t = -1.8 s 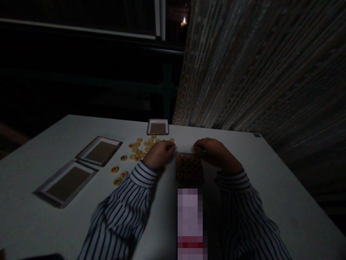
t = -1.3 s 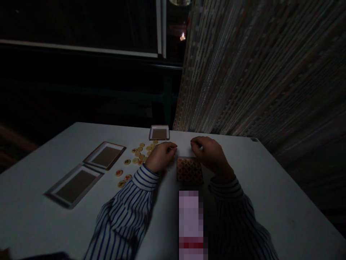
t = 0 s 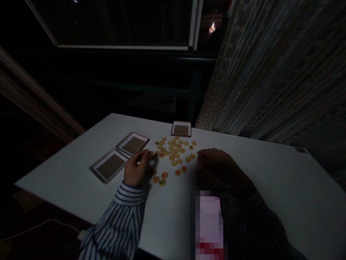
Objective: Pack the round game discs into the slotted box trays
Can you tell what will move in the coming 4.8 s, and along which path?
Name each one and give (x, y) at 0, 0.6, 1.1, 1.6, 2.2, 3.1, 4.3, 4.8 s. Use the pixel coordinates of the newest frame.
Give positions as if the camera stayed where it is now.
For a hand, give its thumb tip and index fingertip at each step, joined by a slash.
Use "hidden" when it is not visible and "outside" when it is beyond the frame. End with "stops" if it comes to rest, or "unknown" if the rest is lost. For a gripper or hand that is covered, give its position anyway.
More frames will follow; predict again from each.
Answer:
round wooden game disc with black character: hidden hidden (158, 153) (158, 153) (158, 153) hidden (151, 151) (152, 152)
right hand: (202, 158)/(198, 155) (209, 152)/(205, 149) (200, 158)/(195, 156) unknown

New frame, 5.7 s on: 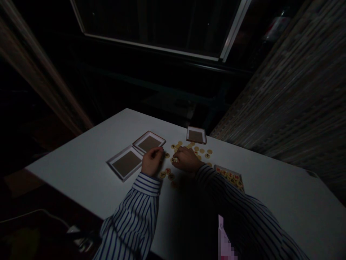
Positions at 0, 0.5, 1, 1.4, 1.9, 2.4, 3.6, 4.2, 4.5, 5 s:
left hand: (163, 150)/(163, 149) (173, 145)/(175, 143) (177, 153)/(179, 151) (177, 152)/(177, 150) (176, 153)/(177, 150) (180, 148)/(179, 145) (176, 143)/(177, 144) (169, 142)/(168, 141) stops
right hand: (173, 164)/(174, 158) (191, 151)/(190, 152) (197, 152)/(196, 153) (195, 152)/(194, 153) (194, 153)/(192, 153) (194, 151)/(192, 152) (179, 148)/(177, 142) (176, 152)/(176, 151) (175, 152)/(176, 151) (181, 155)/(180, 153)

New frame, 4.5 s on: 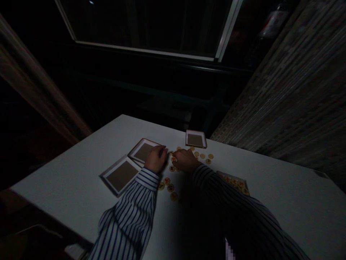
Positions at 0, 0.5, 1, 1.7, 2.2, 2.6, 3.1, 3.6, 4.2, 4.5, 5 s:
round wooden game disc with red character: hidden hidden hidden (178, 152) (179, 153) (179, 154) (178, 152) (178, 153) (179, 158) stops
left hand: (167, 150)/(166, 147) (168, 151)/(168, 148) (169, 151)/(169, 148) (175, 157)/(175, 149) (179, 158)/(178, 151) (178, 158)/(179, 152) (180, 155)/(179, 151) (178, 154)/(178, 151) (172, 153)/(173, 149) stops
right hand: (174, 160)/(175, 158) (180, 162)/(179, 160) (179, 162)/(178, 160) (180, 152)/(178, 152) (180, 153)/(178, 155) (180, 153)/(178, 154) (181, 153)/(178, 149) (179, 156)/(177, 151) (179, 159)/(180, 156) (179, 160)/(181, 158) (184, 168)/(182, 163)

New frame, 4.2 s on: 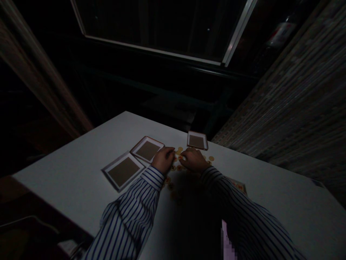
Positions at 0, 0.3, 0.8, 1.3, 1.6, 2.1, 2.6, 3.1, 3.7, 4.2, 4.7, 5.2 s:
round wooden game disc with red character: hidden hidden hidden hidden (186, 158) (184, 157) (184, 158) (184, 158) (185, 157) (186, 159) (186, 165) (185, 165)
left hand: (174, 152)/(175, 149) (174, 153)/(176, 149) (174, 153)/(176, 150) (175, 154)/(178, 151) (176, 155)/(179, 151) (182, 161)/(184, 155) (185, 161)/(186, 156) (185, 161)/(186, 155) (186, 160)/(184, 155) (185, 160)/(184, 157) (175, 151)/(174, 149) (174, 150)/(173, 148)
right hand: (181, 159)/(182, 156) (180, 160)/(182, 158) (185, 168)/(183, 163) (185, 168)/(183, 165) (185, 161)/(185, 160) (187, 157)/(185, 157) (186, 157)/(185, 157) (187, 158)/(185, 155) (186, 161)/(184, 156) (186, 162)/(184, 157) (185, 166)/(186, 163) (184, 166)/(185, 163)

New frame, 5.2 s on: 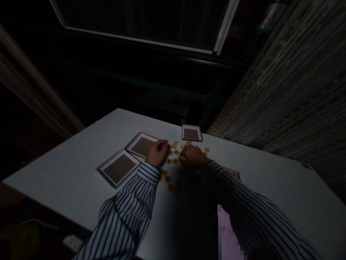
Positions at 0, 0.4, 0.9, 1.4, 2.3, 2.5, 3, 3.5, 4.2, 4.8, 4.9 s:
round wooden game disc with black character: hidden hidden hidden hidden (186, 171) (189, 167) (188, 161) (188, 161) (190, 167) (188, 172) (188, 172)
left hand: (169, 144)/(168, 142) (170, 146)/(170, 143) (182, 158)/(182, 153) (190, 175)/(190, 169) (188, 173)/(189, 169) (190, 168)/(189, 164) (189, 161)/(187, 159) (187, 160)/(186, 157) (181, 155)/(178, 154) (168, 149)/(166, 148) (168, 149)/(166, 148)
right hand: (180, 159)/(181, 156) (190, 156)/(189, 152) (201, 164)/(199, 159) (204, 166)/(200, 162) (201, 159)/(198, 155) (201, 159)/(198, 156) (199, 161)/(195, 158) (193, 165)/(187, 159) (191, 168)/(189, 164) (190, 174)/(189, 169) (190, 174)/(189, 170)

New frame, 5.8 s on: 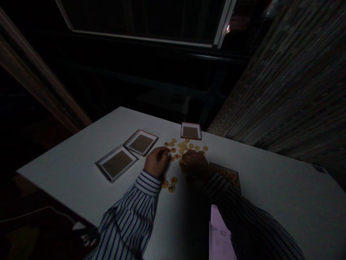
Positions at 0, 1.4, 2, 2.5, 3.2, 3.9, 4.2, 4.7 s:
left hand: (168, 152)/(168, 149) (179, 160)/(180, 153) (181, 160)/(178, 153) (178, 160)/(180, 157) (166, 152)/(168, 150) stops
right hand: (182, 163)/(185, 160) (180, 157)/(179, 160) (181, 157)/(182, 155) (179, 162)/(178, 157) (179, 164)/(180, 162) (172, 145)/(174, 145) stops

